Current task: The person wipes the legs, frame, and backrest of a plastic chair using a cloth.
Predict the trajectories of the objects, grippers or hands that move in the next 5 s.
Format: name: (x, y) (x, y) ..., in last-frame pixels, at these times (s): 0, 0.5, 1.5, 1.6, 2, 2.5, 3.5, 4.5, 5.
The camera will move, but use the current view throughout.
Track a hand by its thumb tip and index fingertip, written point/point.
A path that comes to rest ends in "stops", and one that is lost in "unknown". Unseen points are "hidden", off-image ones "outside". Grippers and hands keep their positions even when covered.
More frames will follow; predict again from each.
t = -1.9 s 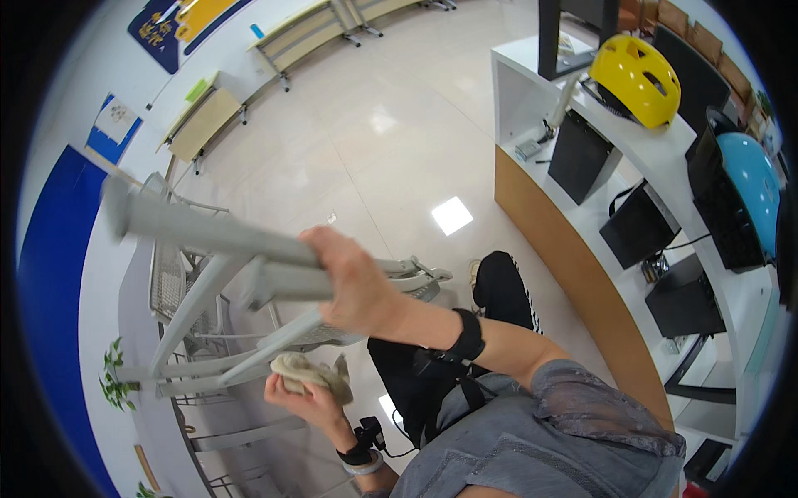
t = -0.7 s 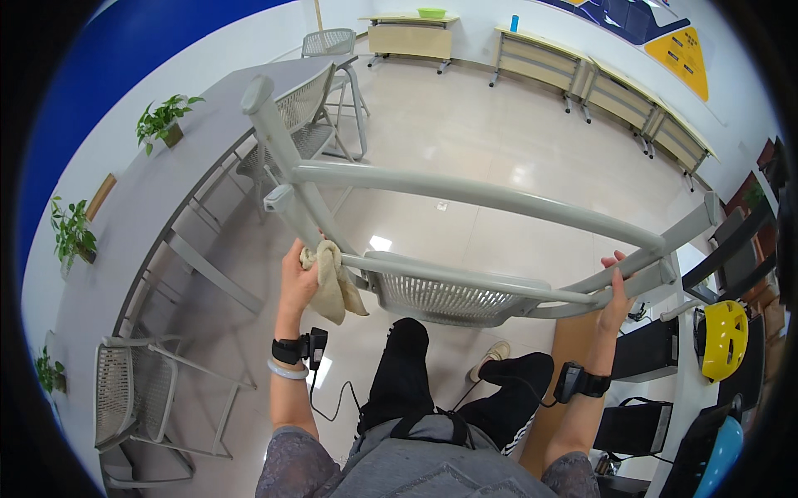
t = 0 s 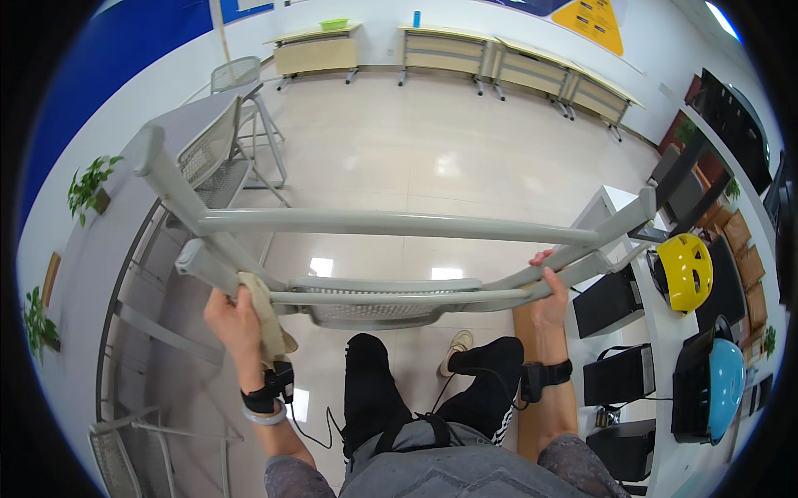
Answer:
gray plastic folding chair: (380, 299) (362, 285) (345, 302) (350, 308) (362, 308) (389, 322) (365, 317) (371, 324) (378, 332)
beige cloth: (268, 317) (265, 293) (387, 329) (391, 335) (398, 331) (386, 327) (424, 324) (474, 332) (495, 361)
left hand: (240, 285)/(237, 278) (344, 272)/(329, 261) (433, 315)/(431, 316) (437, 322)/(436, 320) (441, 328)/(436, 317) (372, 281)/(363, 281) (420, 314)/(429, 303) (460, 299)/(461, 297) (498, 357)/(497, 342)
right hand: (545, 269)/(546, 250) (473, 303)/(472, 296) (512, 285)/(504, 292) (512, 295)/(504, 301) (510, 302)/(502, 306) (515, 315)/(503, 320) (514, 310)/(503, 324) (505, 317)/(491, 328) (506, 360)/(480, 351)

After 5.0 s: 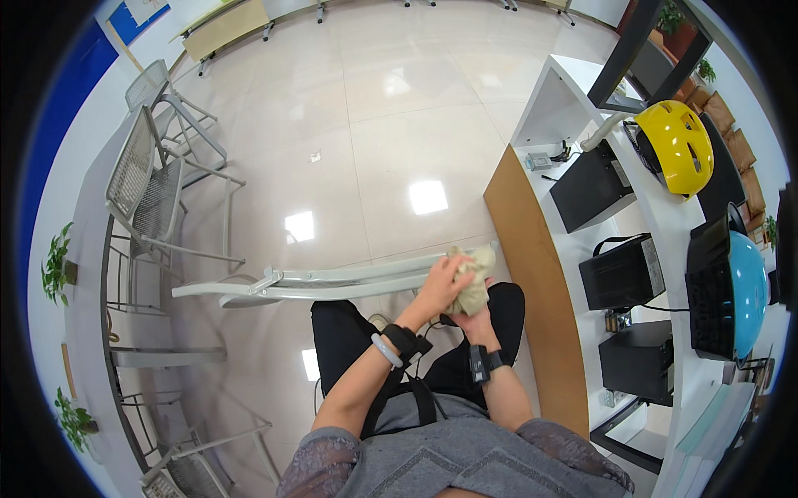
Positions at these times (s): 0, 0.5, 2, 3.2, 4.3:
gray plastic folding chair: (337, 281) (332, 287) (331, 263) (309, 267) (307, 295)
beige cloth: (471, 281) (494, 279) (443, 220) (382, 248) (403, 275)
left hand: (471, 278)/(467, 260) (385, 291)/(389, 255) (390, 261)/(383, 239) (397, 255)/(384, 236) (274, 313)/(266, 296)
right hand: (485, 277)/(454, 272) (502, 277)/(507, 256) (429, 229)/(431, 214) (388, 255)/(393, 241) (409, 274)/(405, 252)

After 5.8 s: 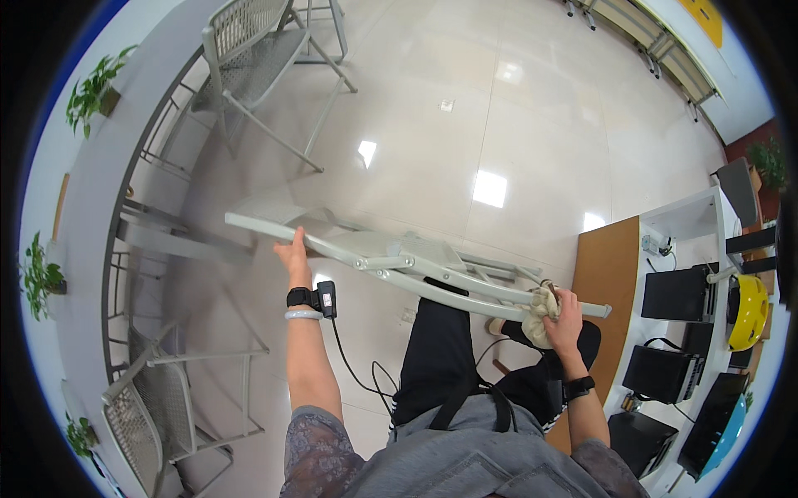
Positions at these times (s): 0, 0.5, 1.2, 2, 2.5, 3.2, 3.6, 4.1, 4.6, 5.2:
gray plastic folding chair: (405, 259) (460, 252) (526, 141) (671, 274) (646, 249) (680, 246) (698, 303) (654, 260) (665, 263) (668, 271)
beige cloth: (539, 314) (554, 304) (505, 299) (695, 249) (750, 173) (770, 245) (762, 346) (699, 374) (651, 339) (649, 364)
left hand: (301, 232)/(290, 232) (318, 205)/(311, 205) (538, 203)/(524, 219) (585, 349)/(576, 357) (545, 340)/(531, 350) (529, 233)/(517, 235) (611, 211)/(603, 215) (581, 222)/(578, 211) (586, 226)/(583, 208) (574, 153)/(571, 151)
right hand: (548, 316)/(558, 292) (541, 330)/(557, 294) (500, 305)/(516, 290) (703, 237)/(731, 202) unknown

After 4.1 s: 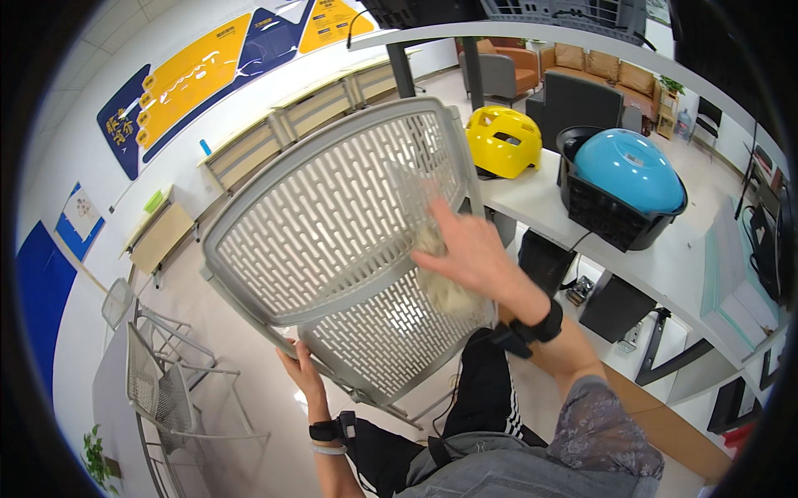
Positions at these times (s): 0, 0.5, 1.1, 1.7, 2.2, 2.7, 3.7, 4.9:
gray plastic folding chair: (368, 286) (377, 275) (375, 278) (429, 268) (461, 229) (468, 222) stops
beige cloth: (446, 281) (494, 275) (491, 298) (510, 358) (519, 343) (523, 340) (432, 346) (432, 333)
left hand: (299, 343)/(293, 341) (299, 343)/(292, 337) (270, 321)/(272, 320) (318, 222)/(312, 214) (390, 210)/(377, 193) (474, 275)/(464, 258) (376, 318)/(383, 325) (402, 298)/(402, 287)
right hand: (417, 254)/(436, 213) (474, 256)/(481, 228) (477, 272)/(482, 248) (501, 325)/(506, 316) (519, 305)/(531, 307) (523, 305)/(531, 302) (503, 306)/(493, 316) (484, 355)/(482, 331)

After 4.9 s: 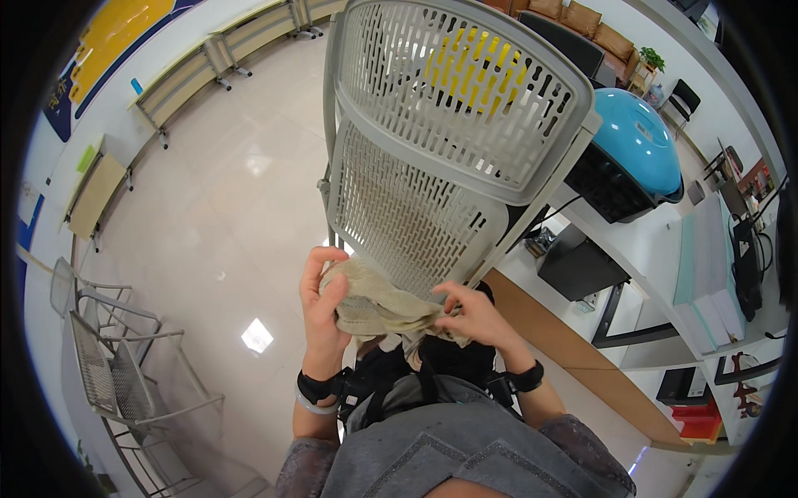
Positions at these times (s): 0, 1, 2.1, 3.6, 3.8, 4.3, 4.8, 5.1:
gray plastic folding chair: (430, 168) (430, 168) (430, 168) (430, 168) (430, 168) (430, 168) (411, 164) (411, 162)
beige cloth: (380, 308) (436, 312) (428, 313) (450, 297) (460, 285) (480, 248) (535, 116) (531, 120)
left hand: (340, 276)/(340, 258) (432, 302)/(420, 283) (420, 288)/(413, 279) (441, 275)/(434, 265) (453, 268)/(450, 250) (487, 216)/(483, 203) (546, 110)/(536, 97) (543, 113)/(532, 105)
right hand: (440, 324)/(437, 296) (444, 277)/(438, 281) (449, 277)/(454, 286) (471, 246)/(478, 250) (481, 236)/(487, 240) (551, 198)/(572, 183) (538, 149)/(555, 126) (536, 148)/(552, 129)

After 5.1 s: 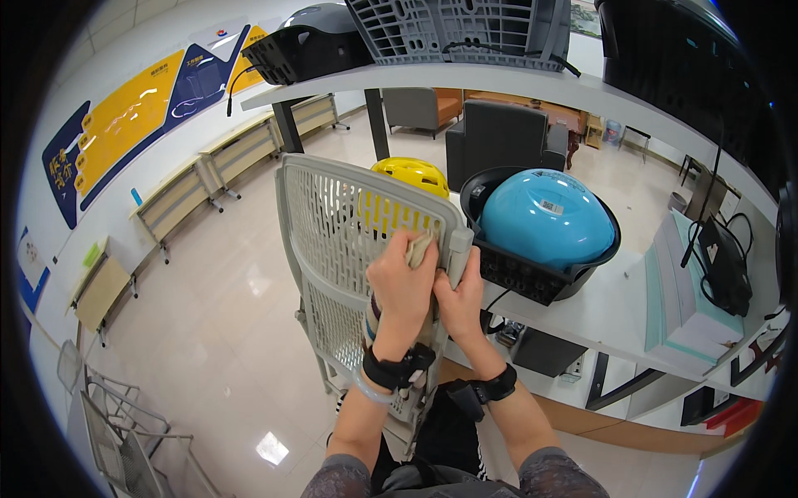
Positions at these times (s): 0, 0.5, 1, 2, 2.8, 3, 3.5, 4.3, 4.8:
gray plastic folding chair: (354, 296) (354, 296) (353, 308) (364, 313) (359, 309) (378, 314) (371, 308) (365, 308) (354, 312)
beige cloth: (420, 251) (426, 236) (428, 255) (426, 299) (404, 317) (352, 353) (345, 370) (398, 355) (424, 315)
left hand: (431, 242)/(420, 238) (433, 232)/(427, 224) (433, 251)/(429, 240) (428, 300)/(427, 289) (408, 283)/(401, 272) (334, 298)/(331, 295) (346, 347)/(342, 343) (413, 320)/(404, 309) (424, 291)/(421, 280)
right hand: (438, 270)/(453, 247) (437, 270)/(451, 251) (436, 297)/(452, 276) (446, 305)/(463, 280) (441, 308)/(459, 288) (431, 327)/(450, 313) (441, 323)/(454, 310) (443, 315)/(455, 303) (432, 320)/(447, 309)

